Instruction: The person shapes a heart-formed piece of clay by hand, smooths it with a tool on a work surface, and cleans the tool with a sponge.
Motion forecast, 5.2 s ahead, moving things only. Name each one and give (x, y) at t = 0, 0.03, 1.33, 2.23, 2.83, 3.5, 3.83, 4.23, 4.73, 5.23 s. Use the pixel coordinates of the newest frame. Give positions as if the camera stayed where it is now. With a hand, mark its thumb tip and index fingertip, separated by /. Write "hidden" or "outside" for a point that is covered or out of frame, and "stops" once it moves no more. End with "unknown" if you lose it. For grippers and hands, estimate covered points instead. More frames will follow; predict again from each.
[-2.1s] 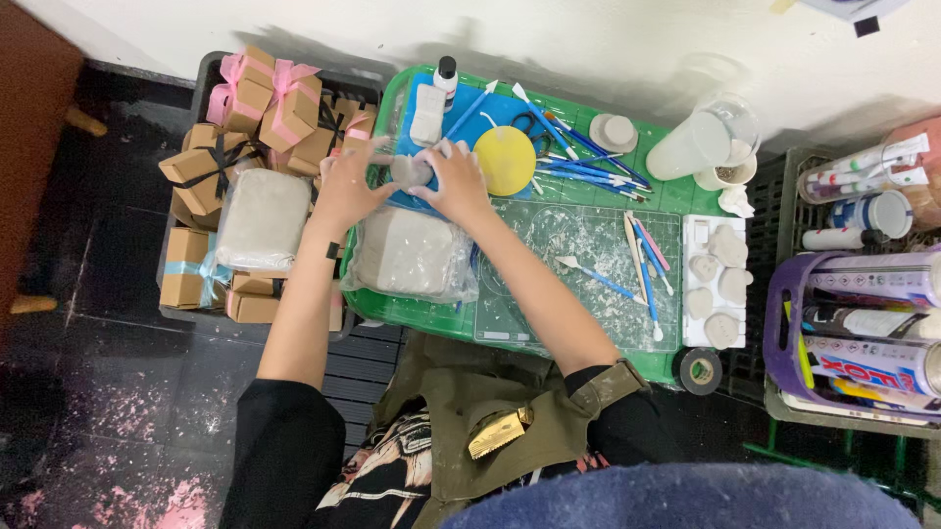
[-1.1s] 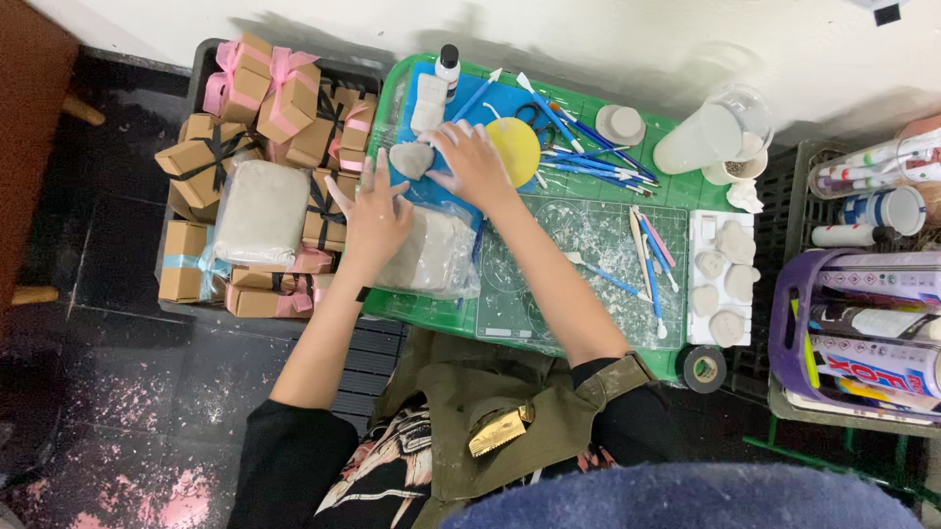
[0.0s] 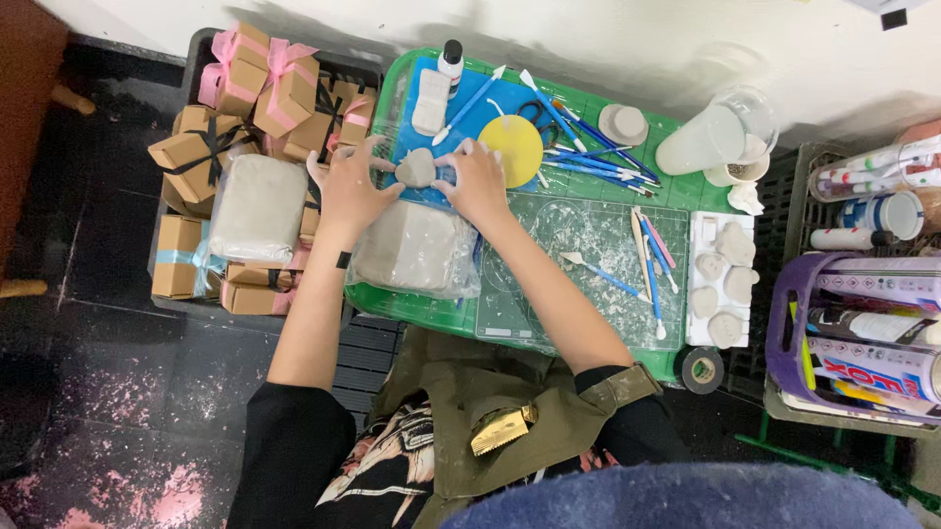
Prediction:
heart-shaped grey clay piece: (416, 169) (416, 169) (415, 169) (416, 163) (416, 166) (412, 171) (413, 172) (419, 165) (549, 246) (576, 274)
left hand: (400, 189)/(381, 138) (400, 189)/(380, 138) (395, 188)/(370, 144) (422, 195)/(417, 181) (425, 200)/(426, 183) (419, 194)/(402, 149) (421, 201)/(412, 151) (429, 189)/(421, 138) (557, 283)/(560, 217) (581, 276)/(583, 258)
right hand: (434, 187)/(438, 166) (434, 187)/(438, 167) (453, 162)/(459, 135) (464, 163)/(460, 140) (453, 168)/(452, 137) (462, 162)/(461, 149) (496, 161)/(494, 143) (504, 197)/(500, 179) (573, 256)/(569, 236) (605, 294)/(598, 277)

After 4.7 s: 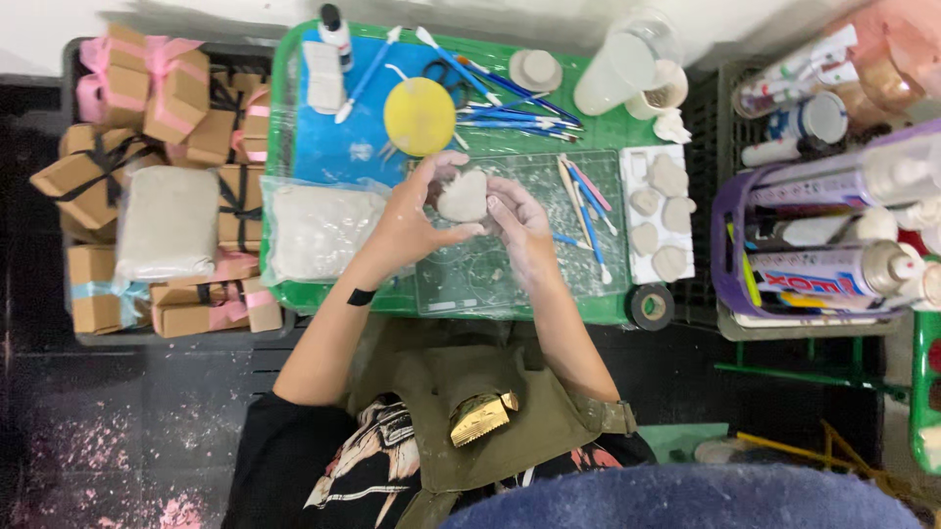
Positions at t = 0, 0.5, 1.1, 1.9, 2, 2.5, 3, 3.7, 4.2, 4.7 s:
heart-shaped grey clay piece: (463, 197) (499, 219) (502, 225) (495, 227) (495, 229) (452, 266) stops
blue sculpting tool with white spade tip: (560, 238) (560, 238) (560, 238) (560, 238) (560, 238) (560, 238) (560, 238) (560, 238) (532, 226) (517, 258)
left hand: (476, 232)/(461, 163) (503, 220)/(503, 201) (511, 226)/(506, 208) (506, 226)/(499, 208) (505, 229)/(499, 209) (465, 272)/(457, 244) (460, 291)/(446, 242) (459, 308)/(458, 273) (454, 284)/(451, 269) (452, 294)/(459, 274)
right hand: (492, 201)/(486, 183) (533, 232)/(522, 217) (548, 240)/(537, 220) (537, 258)/(524, 238) (536, 254)/(526, 242) (497, 288)/(496, 269) (485, 280)/(492, 275) (505, 265)/(497, 256) (527, 231)/(532, 222) (492, 282)/(488, 273)

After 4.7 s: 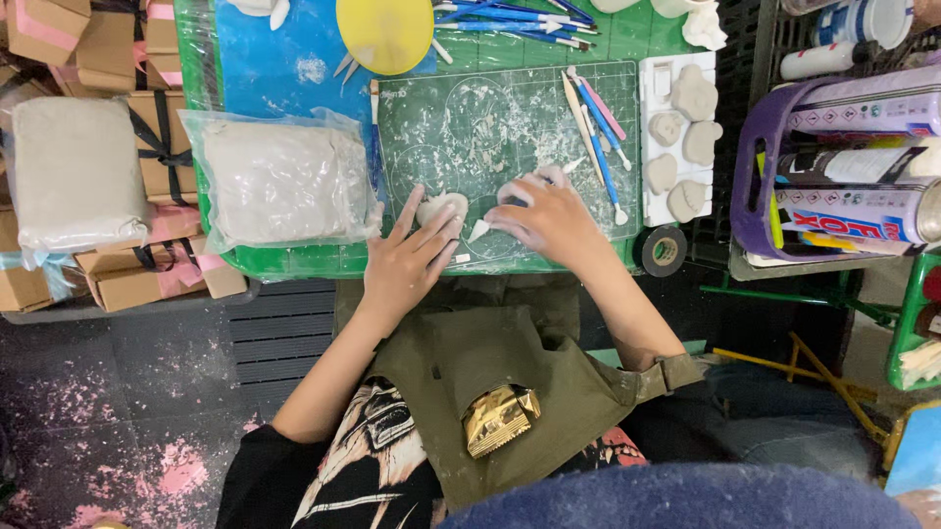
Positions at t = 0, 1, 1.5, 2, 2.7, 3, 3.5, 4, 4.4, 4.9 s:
blue sculpting tool with white spade tip: (522, 198) (519, 188) (519, 187) (507, 176) (547, 155) stops
left hand: (450, 244)/(457, 222) (449, 246)/(454, 224) (453, 252)/(456, 224) (461, 261)/(458, 222) (463, 258)/(458, 224) (463, 258)/(459, 224) (441, 249)/(448, 229) (442, 249)/(446, 239) (450, 248)/(445, 236) (445, 253)/(420, 199)
right hand: (496, 230)/(492, 220) (483, 215)/(486, 214) (487, 214)/(492, 215) (480, 206)/(485, 203) (485, 256)/(474, 214) (486, 268)/(471, 225) (492, 254)/(473, 237) (486, 262)/(465, 238) (498, 236)/(492, 220) (499, 218)/(494, 213)

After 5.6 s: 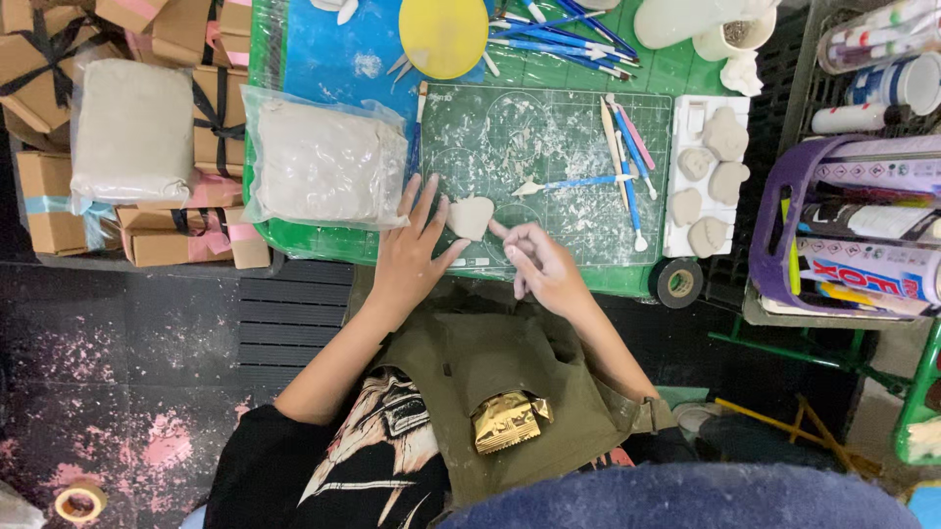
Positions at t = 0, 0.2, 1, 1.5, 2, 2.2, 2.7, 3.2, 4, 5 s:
heart-shaped grey clay piece: (470, 217) (470, 217) (470, 217) (470, 217) (468, 223) (468, 225) (475, 214) (466, 196) (290, 45) (439, 107)
left hand: (464, 243)/(446, 203) (463, 247)/(439, 193) (464, 247)/(446, 198) (467, 247)/(446, 200) (465, 249)/(449, 210) (465, 250)/(449, 211) (467, 245)/(440, 173) (457, 234)/(426, 155) (258, 32)/outside (447, 128)/(410, 53)
right hand: (513, 250)/(513, 247) (518, 247)/(520, 243) (505, 261)/(515, 251) (510, 256)/(521, 247) (502, 210)/(503, 182) (498, 221)/(495, 187) (507, 205)/(509, 173) (503, 186)/(500, 158) (494, 157)/(487, 141) (492, 174)/(525, 121)

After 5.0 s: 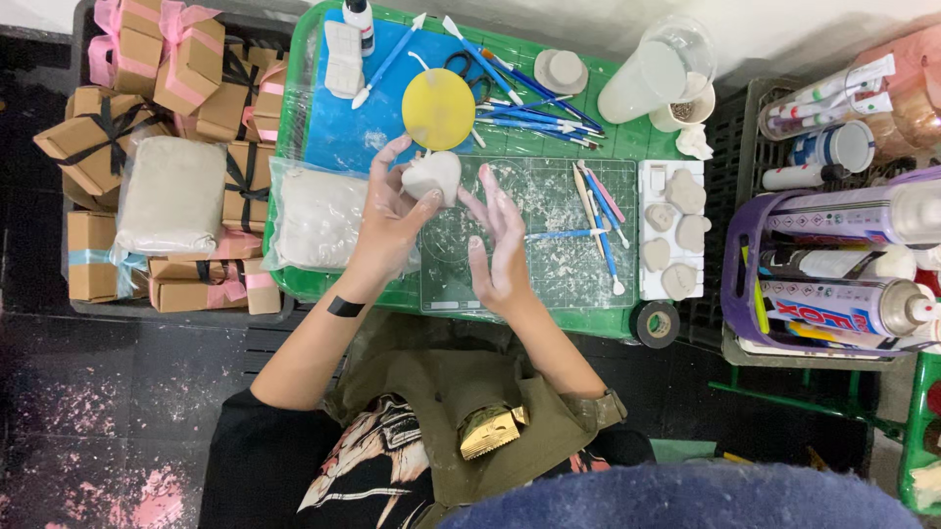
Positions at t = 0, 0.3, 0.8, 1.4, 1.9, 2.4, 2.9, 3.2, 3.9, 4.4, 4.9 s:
heart-shaped grey clay piece: (432, 178) (435, 179) (446, 187) (457, 197) (457, 198) (465, 205) (469, 207) (476, 217) (478, 222) (473, 217) (479, 223)
left hand: (438, 196)/(407, 138) (439, 198)/(411, 143) (452, 206)/(420, 149) (463, 219)/(431, 160) (463, 220)/(429, 161) (469, 226)/(441, 166) (472, 229)/(448, 169) (477, 240)/(458, 176) (475, 243)/(458, 177) stops
right hand: (476, 233)/(500, 190) (481, 239)/(503, 201) (475, 232)/(498, 206) (479, 230)/(487, 224) (496, 233)/(505, 234) (493, 236)/(509, 223) (501, 238)/(516, 211) (496, 241)/(512, 213) (508, 232)/(527, 209) (504, 233)/(514, 217) (482, 255)/(513, 233)

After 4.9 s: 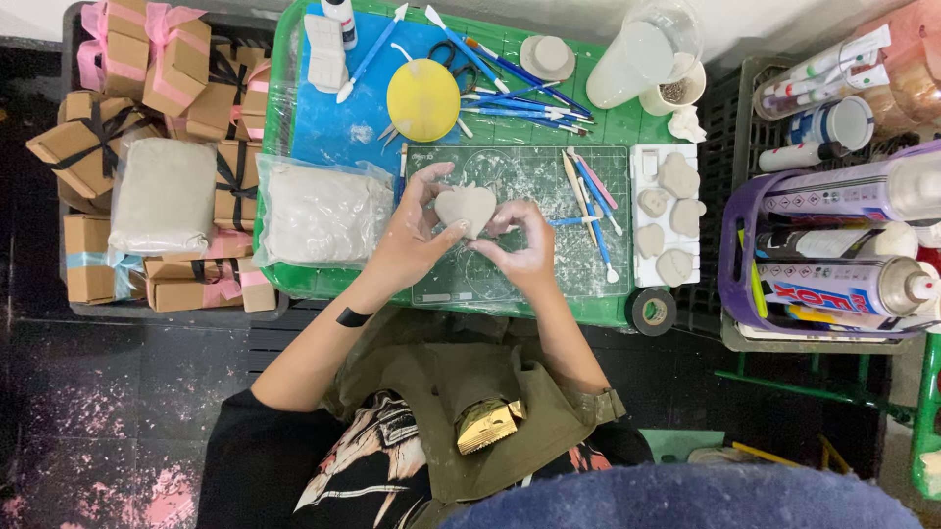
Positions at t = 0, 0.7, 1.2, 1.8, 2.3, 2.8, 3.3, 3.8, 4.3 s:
right hand: (471, 242)/(502, 219) (481, 243)/(515, 215) (507, 217)/(523, 203) (487, 235)/(491, 231) (471, 254)/(485, 232) (493, 230)/(485, 228) (480, 246)/(476, 230) (479, 250)/(474, 231) (484, 246)/(484, 233)

